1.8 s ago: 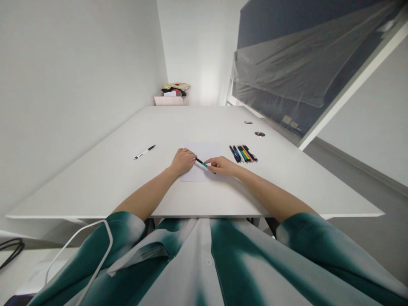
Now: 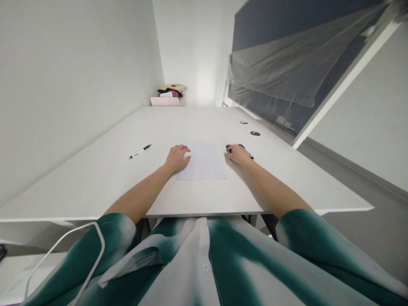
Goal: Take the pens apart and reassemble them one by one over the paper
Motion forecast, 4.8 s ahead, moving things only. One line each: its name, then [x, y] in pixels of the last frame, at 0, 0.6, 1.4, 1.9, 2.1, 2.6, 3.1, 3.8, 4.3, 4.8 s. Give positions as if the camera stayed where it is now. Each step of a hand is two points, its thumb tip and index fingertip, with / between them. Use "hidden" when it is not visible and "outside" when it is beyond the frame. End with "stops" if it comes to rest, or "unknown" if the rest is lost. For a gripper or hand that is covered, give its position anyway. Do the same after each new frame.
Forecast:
left hand: [189, 157]/[191, 153] [189, 157]/[191, 153] [188, 158]/[189, 154] [188, 157]/[189, 154] [188, 158]/[189, 154] [189, 158]/[189, 155] [189, 158]/[189, 154] [190, 160]/[189, 155] [188, 159]/[187, 155] [162, 150]/[158, 147]
right hand: [229, 154]/[226, 152] [229, 150]/[227, 152] [225, 152]/[224, 152] [227, 152]/[226, 152] [227, 152]/[226, 152] [227, 151]/[226, 151] [216, 153]/[215, 151] [208, 161]/[208, 157] stops

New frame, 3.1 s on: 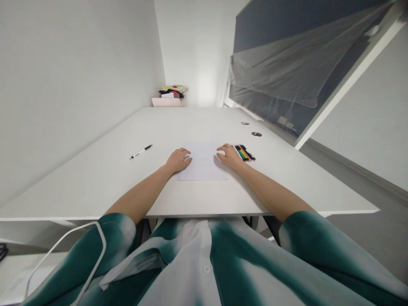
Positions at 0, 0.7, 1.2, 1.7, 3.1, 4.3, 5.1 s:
white pen with black grip: [141, 151] [141, 151] [141, 151] [141, 151] [169, 143] [201, 153] [201, 152]
left hand: [191, 159]/[190, 154] [191, 160]/[190, 156] [189, 160]/[188, 156] [163, 150]/[159, 147] [168, 140]/[167, 140] [190, 154]/[189, 152] [189, 155]/[188, 152]
right hand: [218, 154]/[216, 151] [209, 161]/[209, 157] [209, 162]/[209, 156] [209, 162]/[208, 157] [208, 162]/[208, 157] [212, 154]/[215, 152] [212, 154]/[215, 152]

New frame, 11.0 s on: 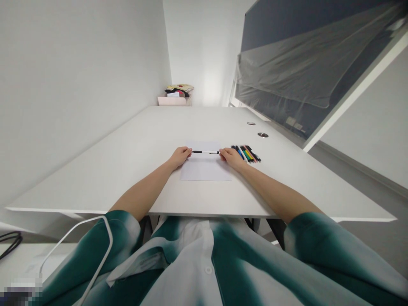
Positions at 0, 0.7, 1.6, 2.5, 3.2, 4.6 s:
left hand: [192, 149]/[190, 156] [193, 149]/[190, 156] [194, 149]/[189, 157] [195, 153]/[193, 152] [201, 155]/[201, 157] [201, 154]/[199, 160]
right hand: [218, 149]/[221, 158] [218, 149]/[222, 158] [218, 148]/[222, 158] [219, 155]/[218, 151] [213, 157]/[210, 158] [210, 159]/[209, 162]

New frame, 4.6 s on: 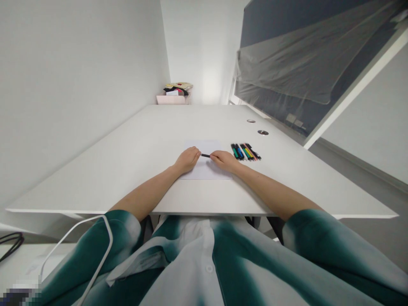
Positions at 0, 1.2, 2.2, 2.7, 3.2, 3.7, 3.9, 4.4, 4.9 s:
thin ink refill: hidden hidden hidden [202, 154] [194, 148] [197, 150] [201, 153] [203, 154] [209, 157]
left hand: [201, 153]/[199, 158] [200, 158]/[202, 156] [200, 156]/[202, 153] [198, 154]/[200, 154] [189, 148]/[190, 148] [192, 151]/[193, 151] [196, 153]/[197, 153] [197, 154]/[199, 154] [202, 157]/[204, 157]
right hand: [210, 157]/[209, 160] [211, 160]/[208, 158] [213, 158]/[210, 157] [215, 158]/[211, 156] [221, 156]/[213, 153] [218, 157]/[213, 154] [214, 155]/[211, 152] [213, 158]/[211, 159] [209, 159]/[209, 158]

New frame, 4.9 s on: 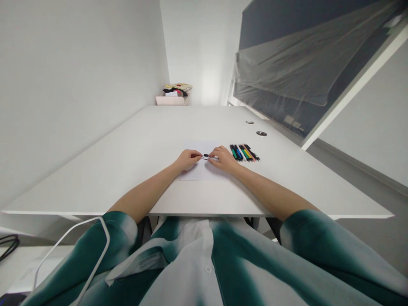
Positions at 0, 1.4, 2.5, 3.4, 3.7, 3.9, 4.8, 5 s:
left hand: [201, 158]/[203, 158] [196, 162]/[198, 161] [187, 155]/[187, 152] [187, 155]/[188, 152] [186, 155]/[187, 152] [186, 155]/[188, 152] [187, 153]/[189, 149] [188, 152]/[192, 148]

